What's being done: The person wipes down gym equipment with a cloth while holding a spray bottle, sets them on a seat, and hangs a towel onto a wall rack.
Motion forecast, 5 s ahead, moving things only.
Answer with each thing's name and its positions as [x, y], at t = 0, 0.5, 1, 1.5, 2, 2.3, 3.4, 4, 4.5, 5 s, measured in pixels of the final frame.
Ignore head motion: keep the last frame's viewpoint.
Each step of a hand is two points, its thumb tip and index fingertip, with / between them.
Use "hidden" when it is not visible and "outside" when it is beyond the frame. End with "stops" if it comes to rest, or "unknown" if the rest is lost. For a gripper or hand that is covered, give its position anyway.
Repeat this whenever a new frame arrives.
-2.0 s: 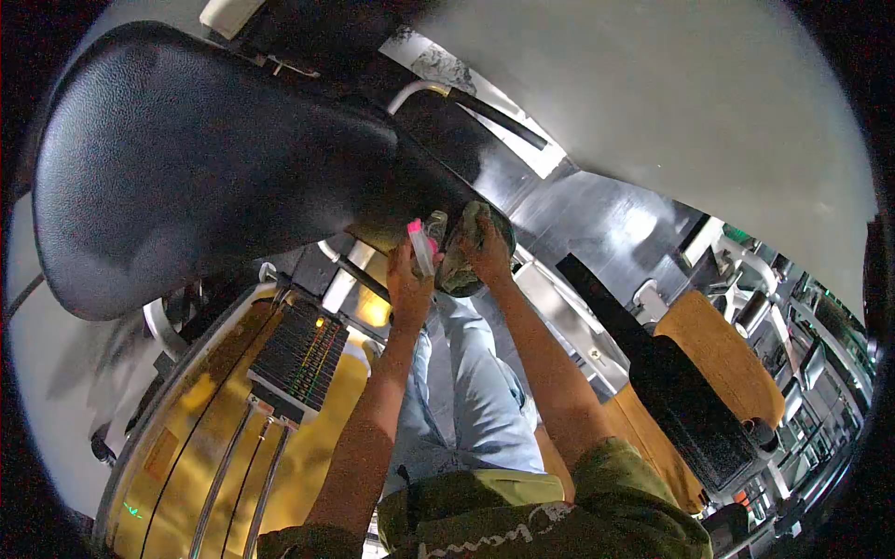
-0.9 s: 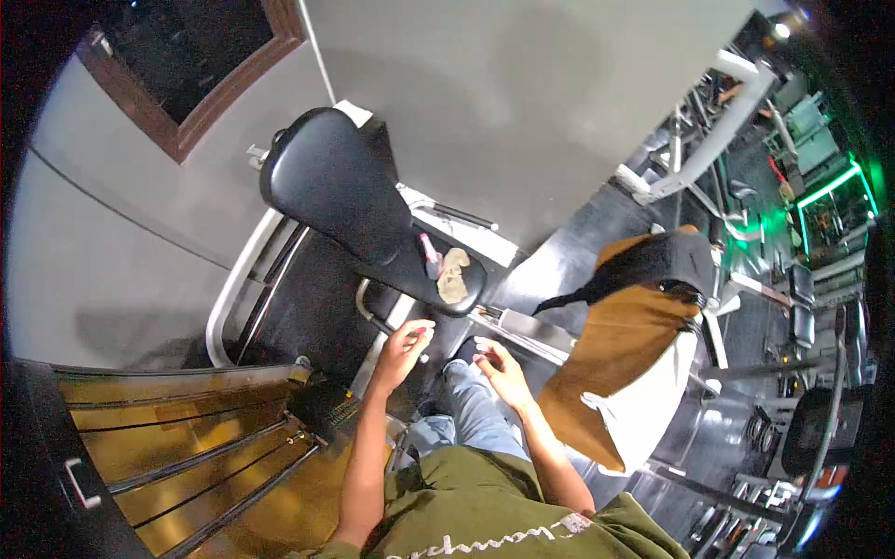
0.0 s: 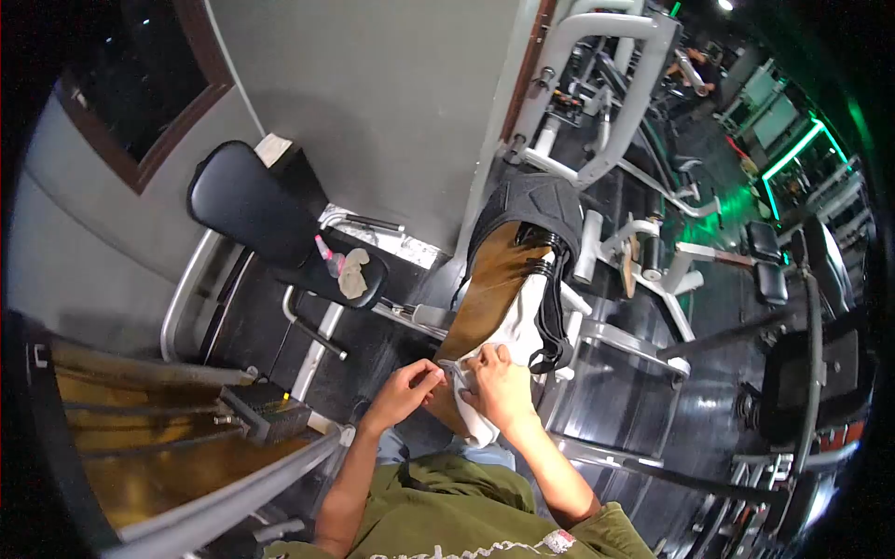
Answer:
white towel with gray trim: [506, 349] [502, 347] [509, 346] [575, 380] [543, 380] [575, 354] [549, 321] [517, 328] [533, 318] [543, 322]
left hand: [439, 370]/[444, 379] [472, 421]/[464, 406] [475, 416]/[465, 403] [488, 416]/[482, 405] [490, 408]/[483, 395] [501, 374]/[497, 363] [556, 313]/[542, 319] [509, 334]/[502, 326] [513, 310]/[504, 298] [522, 314]/[514, 305]
right hand: [466, 390]/[475, 363] [465, 394]/[471, 376] [504, 372]/[502, 361] [610, 365]/[605, 357] [553, 339]/[540, 347] [580, 288]/[564, 297] [553, 284]/[540, 288] [544, 336]/[534, 322] [539, 288]/[547, 282] [542, 279]/[543, 256]

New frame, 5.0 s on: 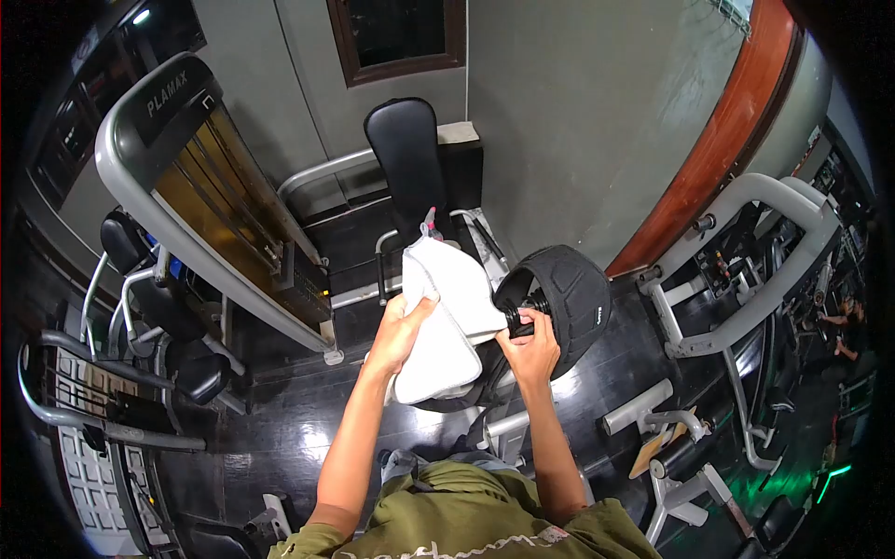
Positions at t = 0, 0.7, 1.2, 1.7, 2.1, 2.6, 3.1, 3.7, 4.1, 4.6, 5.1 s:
white towel with gray trim: [445, 316] [427, 289] [399, 280] [375, 304] [383, 333] [404, 364] [374, 365] [451, 358] [562, 325] [646, 283] [684, 258]
left hand: [433, 292]/[443, 292] [382, 278]/[399, 260] [346, 251]/[378, 238] [332, 268]/[359, 263] [305, 305]/[348, 288] [333, 338]/[353, 302] [278, 350]/[327, 314] [383, 342]/[414, 317] [524, 299]/[546, 308] [671, 252]/[664, 264] [703, 240]/[694, 235]
right hand: [508, 326]/[524, 308] [510, 329]/[527, 307] [429, 374]/[435, 338] [431, 389]/[442, 305] [429, 348]/[442, 332] [386, 387]/[402, 377] [391, 383]/[399, 350] [459, 350]/[462, 315] [627, 277]/[609, 228] [696, 245]/[679, 228] [717, 214]/[705, 213]

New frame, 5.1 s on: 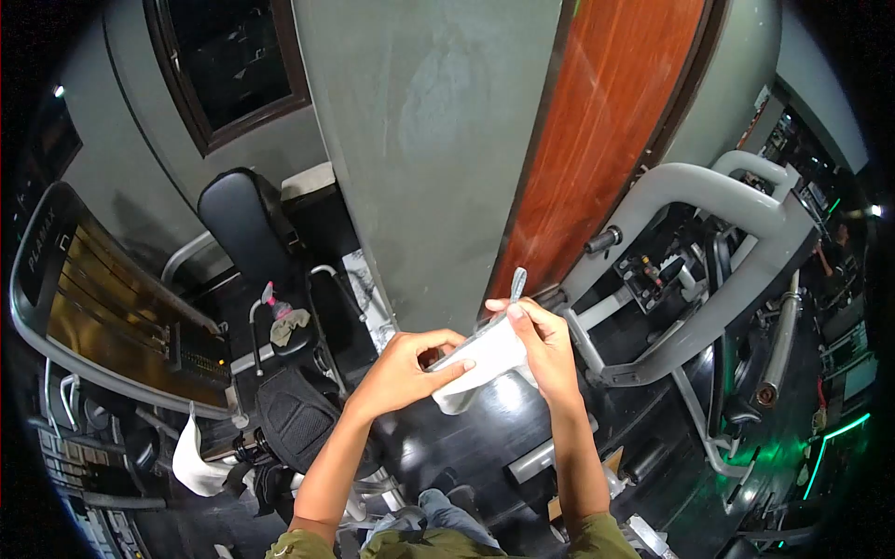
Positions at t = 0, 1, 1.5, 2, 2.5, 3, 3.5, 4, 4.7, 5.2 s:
white towel with gray trim: [482, 361] [395, 195] [324, 80] [320, 134] [367, 117] stops
white towel with gray trim: [196, 461] [196, 461] [196, 461] [196, 461] [196, 461] [196, 461] [196, 461] [196, 461] [190, 464] [179, 453]
left hand: [470, 362]/[465, 347] outside unknown
right hand: [509, 306]/[488, 304] outside outside outside [314, 35]/outside [230, 391]/[208, 389] [217, 477]/[197, 463] [212, 454]/[195, 431] [208, 449]/[193, 410] [204, 428]/[189, 390]

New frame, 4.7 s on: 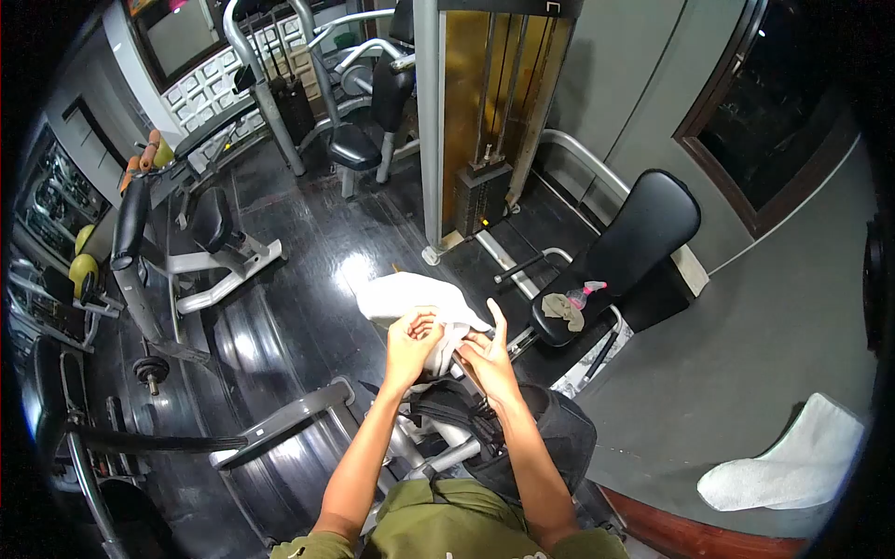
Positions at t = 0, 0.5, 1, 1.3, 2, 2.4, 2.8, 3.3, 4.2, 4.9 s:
white towel with gray trim: [417, 305] [432, 296] [430, 290] [401, 260] [388, 308] [399, 314] [423, 335] [536, 328] [645, 459] [732, 512]
white towel with gray trim: hidden [460, 340] [462, 339] [446, 332] [426, 288] stops
left hand: [441, 325]/[440, 310] [431, 301]/[427, 286] [402, 267]/[410, 241] [359, 225]/[367, 195] [368, 311]/[377, 273] [375, 302]/[379, 295] [388, 339]/[393, 328] [456, 406]/[446, 331] [634, 475]/[693, 399] unknown
right hand: [458, 342]/[492, 299] [485, 333]/[520, 296] [474, 346]/[470, 323] [473, 346]/[463, 325] [426, 362]/[432, 329] [438, 349]/[445, 325] [452, 341]/[444, 336] [592, 311]/[559, 279] [715, 420]/[697, 352] unknown

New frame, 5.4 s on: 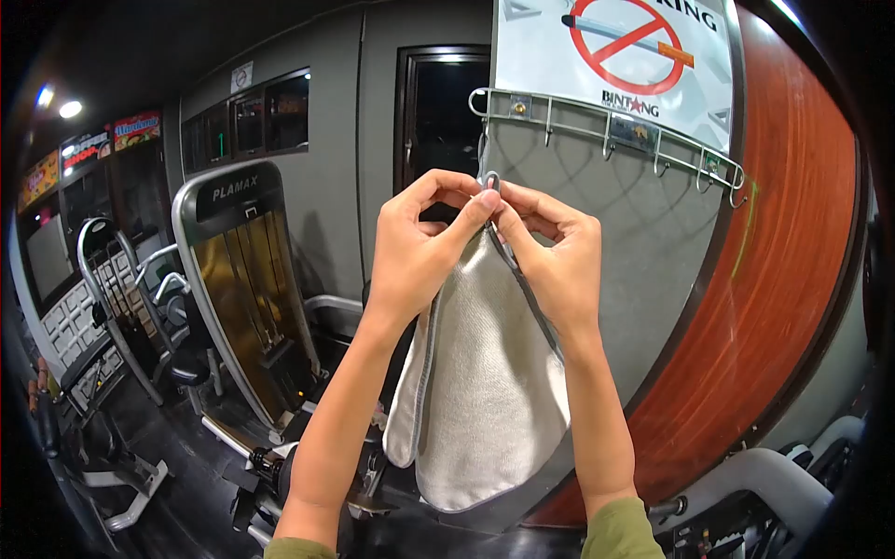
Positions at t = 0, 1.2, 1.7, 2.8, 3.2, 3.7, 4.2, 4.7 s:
white towel with gray trim: [487, 384] [466, 306] [493, 350] stops
left hand: [492, 191]/[483, 187] [474, 134]/[472, 132] [467, 166]/[458, 157] outside [136, 534]/[142, 533] [127, 458]/[135, 461] [162, 416]/[171, 426] [200, 445]/[205, 449]
right hand: [498, 205]/[496, 185] [492, 149]/[500, 125] [497, 197]/[502, 171] outside/[208, 551] [183, 526]/[178, 517] [190, 464]/[191, 454] [189, 437]/[203, 433] [232, 461]/[248, 459]

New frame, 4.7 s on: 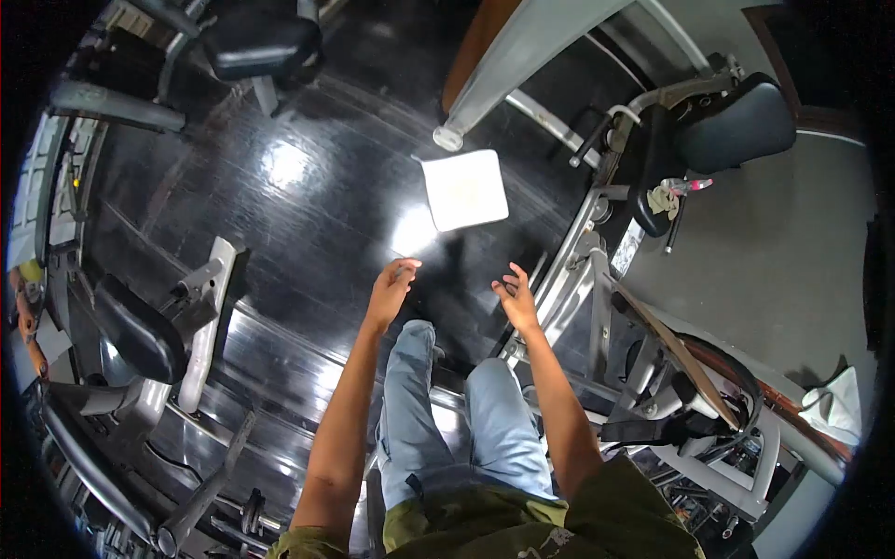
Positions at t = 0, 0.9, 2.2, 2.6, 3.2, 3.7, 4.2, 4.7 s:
white towel with gray trim: [466, 190] [461, 194] [784, 506] [747, 535] [728, 552] [719, 546] [707, 529] [703, 536]
left hand: [408, 265]/[415, 264] [447, 223]/[427, 211] [742, 534]/[749, 501] [777, 515]/[776, 498] [722, 537]/[726, 530] [711, 526]/[712, 520] [703, 513]/[704, 508] [698, 524]/[702, 519]
right hand: [491, 280]/[511, 260] [464, 222]/[468, 210] [790, 510]/[816, 421] [744, 527]/[745, 511] [705, 554]/[706, 547] [708, 547]/[709, 537] [705, 524]/[708, 516] [706, 528]/[708, 525]

